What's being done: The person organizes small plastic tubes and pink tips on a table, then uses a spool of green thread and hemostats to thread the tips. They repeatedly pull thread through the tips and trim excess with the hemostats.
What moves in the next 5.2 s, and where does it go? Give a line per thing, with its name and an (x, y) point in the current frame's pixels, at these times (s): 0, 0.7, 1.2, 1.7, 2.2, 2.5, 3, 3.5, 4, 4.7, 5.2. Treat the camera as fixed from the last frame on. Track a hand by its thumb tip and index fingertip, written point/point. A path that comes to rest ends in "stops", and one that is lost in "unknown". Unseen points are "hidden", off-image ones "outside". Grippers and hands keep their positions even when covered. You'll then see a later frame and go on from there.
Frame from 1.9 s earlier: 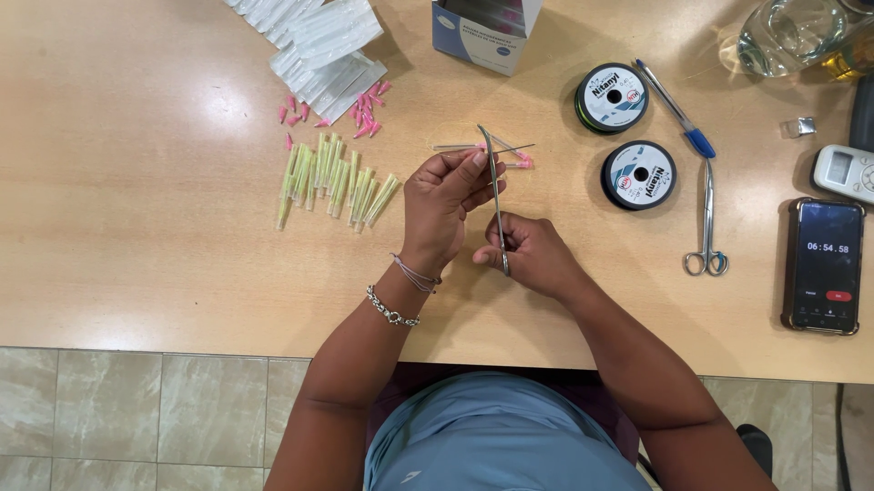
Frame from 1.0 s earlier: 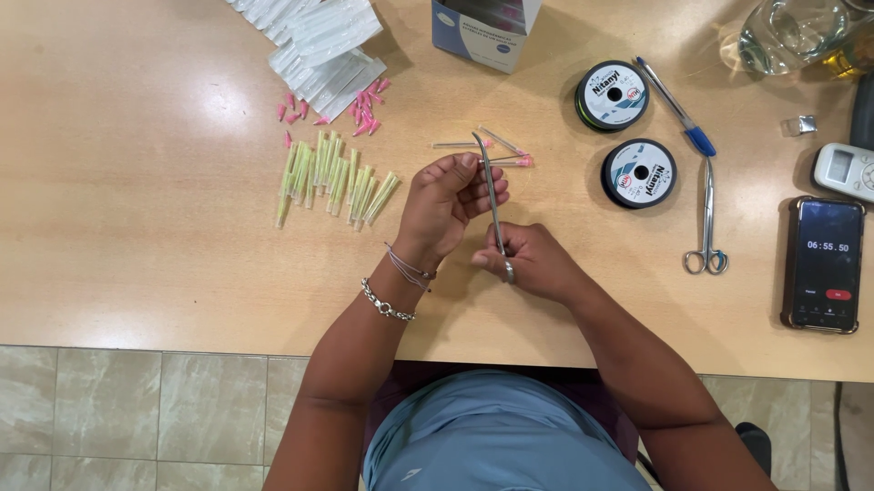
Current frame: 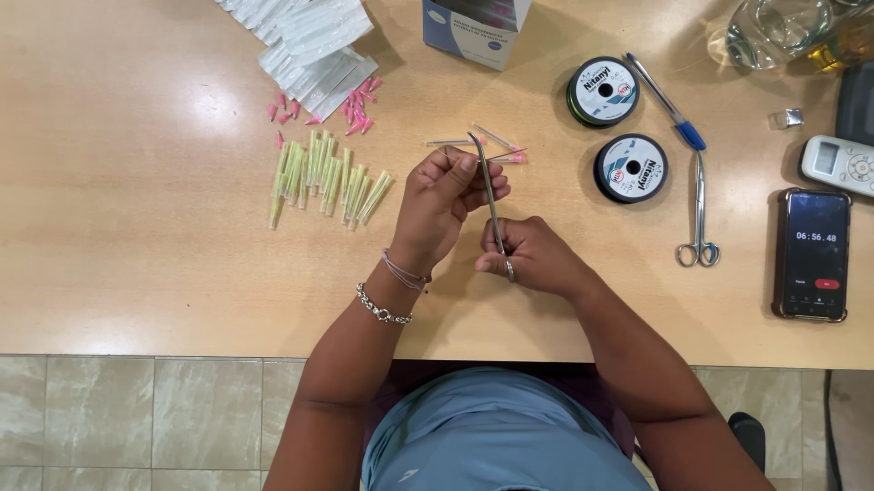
curved steel hemostat: (493, 206) (518, 213) (501, 269) stops
thin bare metal needle: (498, 155) (487, 140) (501, 150) (527, 192) (516, 177) hidden hidden hidden hidden hidden (520, 194)
left hand: (471, 158)/(474, 165) (444, 137)/(457, 138) (459, 151)/(475, 150) (503, 180)/(514, 184) (502, 179)/(509, 182) (502, 176)/(507, 178) (199, 130)/(198, 117) (361, 112)/(368, 105) (491, 156)/(488, 157) (502, 186)/(498, 190) (520, 200)/(518, 194)
right hand: (473, 264)/(494, 259) (489, 283)/(517, 243) (544, 300)/(543, 263) (526, 213)/(543, 186) (521, 180)/(523, 179) (584, 154)/(594, 156) (782, 125)/(772, 121) (630, 123)/(626, 125) (539, 172)/(544, 171) (517, 186)/(523, 174) (532, 181)/(529, 182)

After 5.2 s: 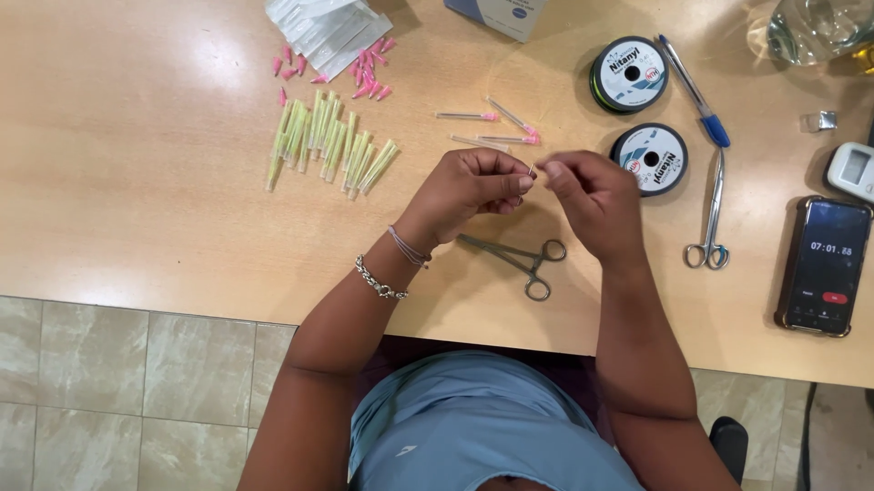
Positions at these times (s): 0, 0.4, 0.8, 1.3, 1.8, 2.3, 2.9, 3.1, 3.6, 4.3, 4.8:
curved steel hemostat: (508, 255) (508, 255) (508, 255) (508, 255) (508, 255) (508, 255) (508, 255) (508, 255) (502, 262) (586, 253) (540, 208)
thin bare metal needle: (530, 176) (538, 186) (535, 189) (535, 189) (535, 191) (535, 190) (534, 188) (533, 187) (510, 175) (512, 147) (540, 173)
strand of thin green thread: hidden hidden hidden hidden hidden hidden (618, 225) (615, 213) (545, 179) (546, 179) hidden
left hand: (529, 183)/(528, 176) (535, 198)/(537, 187) (535, 197)/(539, 186) (533, 198)/(538, 188) (536, 202)/(542, 193) (537, 198)/(543, 191) (535, 192)/(540, 188) (533, 190)/(539, 187) (511, 165)/(519, 158) (508, 151)/(508, 137) (530, 177)/(536, 165)
right hand: (544, 163)/(541, 164) (560, 162)/(550, 160) (557, 162)/(548, 165) (554, 161)/(549, 167) (555, 163)/(552, 170) (551, 170)/(549, 173) (548, 164)/(545, 171) (554, 157)/(544, 161) (544, 288)/(542, 253) (538, 327)/(550, 271) (586, 301)/(508, 262)

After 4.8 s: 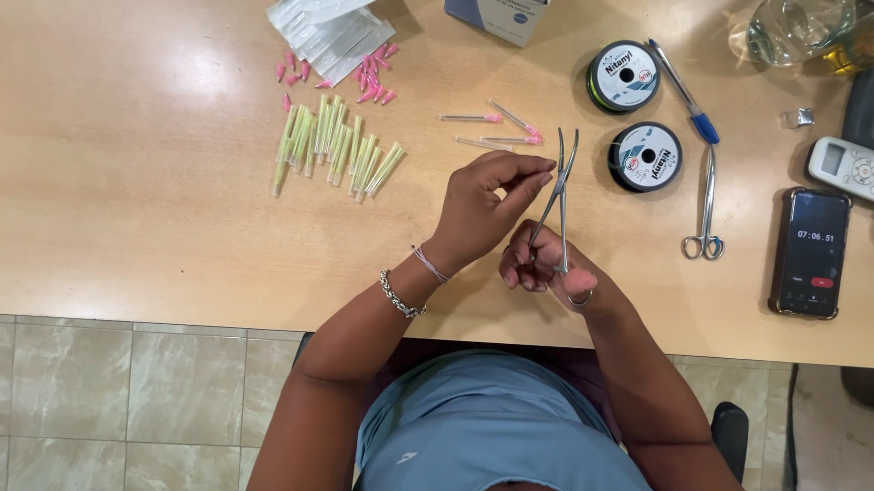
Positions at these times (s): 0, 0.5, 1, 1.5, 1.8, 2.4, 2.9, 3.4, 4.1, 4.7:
curved steel hemostat: (557, 202) (558, 201) (559, 202) (556, 202) (556, 202) (558, 205) (561, 281) (653, 333) outside (668, 100)
thin bare metal needle: (554, 168) (561, 173) (560, 172) (557, 173) (557, 173) (558, 174) (519, 141) (525, 147) (528, 168) (530, 184)
strand of thin green thread: hidden hidden hidden hidden (611, 175) (611, 173) (567, 180) (563, 211) hidden hidden
left hand: (545, 173)/(550, 160) (545, 178)/(558, 167) (545, 179)/(556, 171) (542, 180)/(552, 175) (542, 179)/(552, 176) (544, 179)/(554, 175) (510, 142)/(514, 130) (519, 149)/(520, 139) (525, 160)/(529, 148) (534, 174)/(536, 170)
right hand: (603, 291)/(519, 258) (596, 291)/(521, 258) (585, 289)/(525, 264) (580, 285)/(523, 263) (582, 287)/(526, 264) (575, 285)/(534, 268) (567, 392)/(554, 345) outside (647, 369)/(679, 359) (554, 142)/(591, 141)

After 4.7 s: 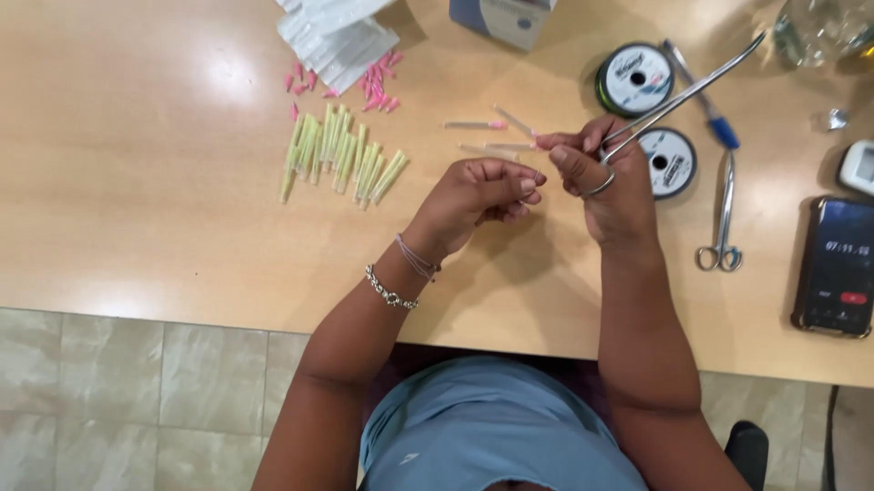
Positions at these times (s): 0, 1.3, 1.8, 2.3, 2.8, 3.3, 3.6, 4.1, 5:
curved steel hemostat: (666, 108) (669, 110) (662, 111) (658, 114) (667, 112) (667, 112) (668, 112) (648, 116) (648, 117)

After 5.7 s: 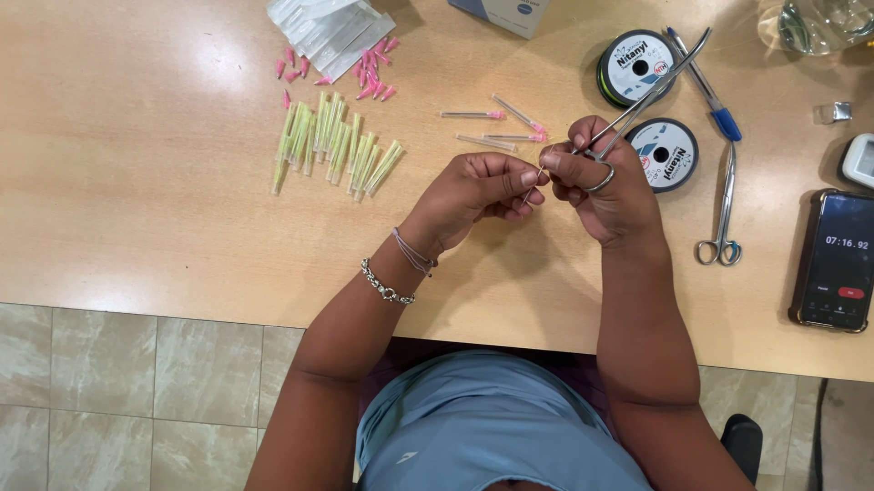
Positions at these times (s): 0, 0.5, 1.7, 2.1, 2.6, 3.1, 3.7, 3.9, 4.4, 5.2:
curved steel hemostat: (639, 104) (637, 104) (565, 237) (546, 189) (547, 190) (547, 192) (547, 183) (546, 188) stops
thin bare metal needle: (533, 187) (537, 180) (516, 141) (530, 157) (536, 159) (537, 159) (534, 153) (529, 154) (520, 144) (534, 159)
left hand: (537, 176)/(540, 178) (537, 181)/(539, 181) (511, 152)/(517, 144) (525, 161)/(531, 150) (529, 167)/(534, 154) (526, 169)/(534, 152) (529, 168)/(532, 144) (525, 161)/(530, 145) (519, 150)/(520, 136) (526, 170)/(532, 155)
right hand: (543, 159)/(580, 142) (541, 164)/(576, 146) (603, 318)/(531, 289) (615, 242)/(520, 243) (613, 246)/(527, 246) (598, 252)/(536, 248) (577, 227)/(534, 251) (589, 240)/(518, 249) (580, 255)/(508, 250) (598, 241)/(523, 254)

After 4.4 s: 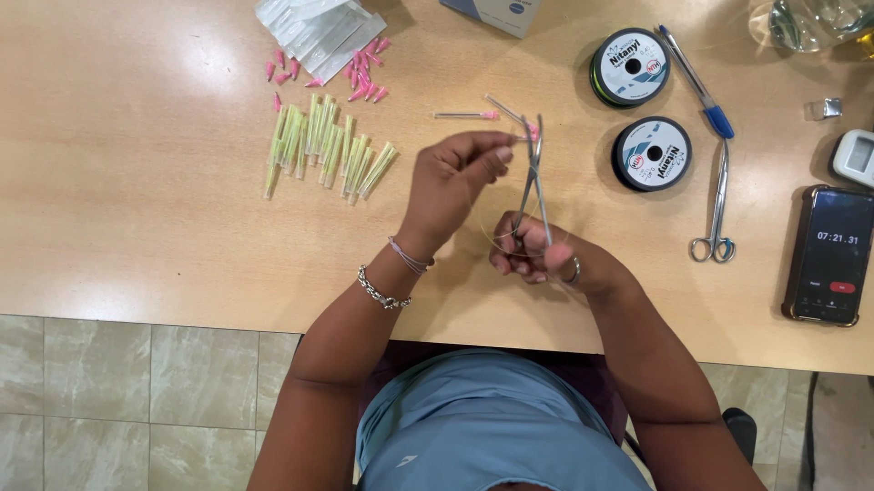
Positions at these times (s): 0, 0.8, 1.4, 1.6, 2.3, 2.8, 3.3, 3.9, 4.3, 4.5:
curved steel hemostat: (534, 191) (537, 191) (538, 192) (538, 192) (554, 187) (722, 168) (530, 194) stops
thin bare metal needle: (512, 143) (526, 159) (527, 159) (527, 159) (520, 152) (493, 123) (509, 136) (533, 157) stops
strand of thin green thread: (494, 243) (487, 230) (486, 231) (485, 231) (494, 225) hidden hidden hidden hidden hidden
left hand: (512, 150)/(513, 135) (519, 170)/(525, 154) (519, 170)/(527, 154) (520, 170)/(525, 152) (516, 158)/(523, 146) (490, 137)/(494, 126) (505, 142)/(505, 129) (527, 167)/(531, 153) stops
right hand: (574, 255)/(503, 249) (592, 240)/(518, 253) (584, 235)/(527, 256) (584, 237)/(523, 255) (598, 216)/(511, 226) (624, 166)/(676, 150) (566, 264)/(498, 252) (597, 247)/(514, 252) (584, 253)/(514, 258) (569, 253)/(515, 257)

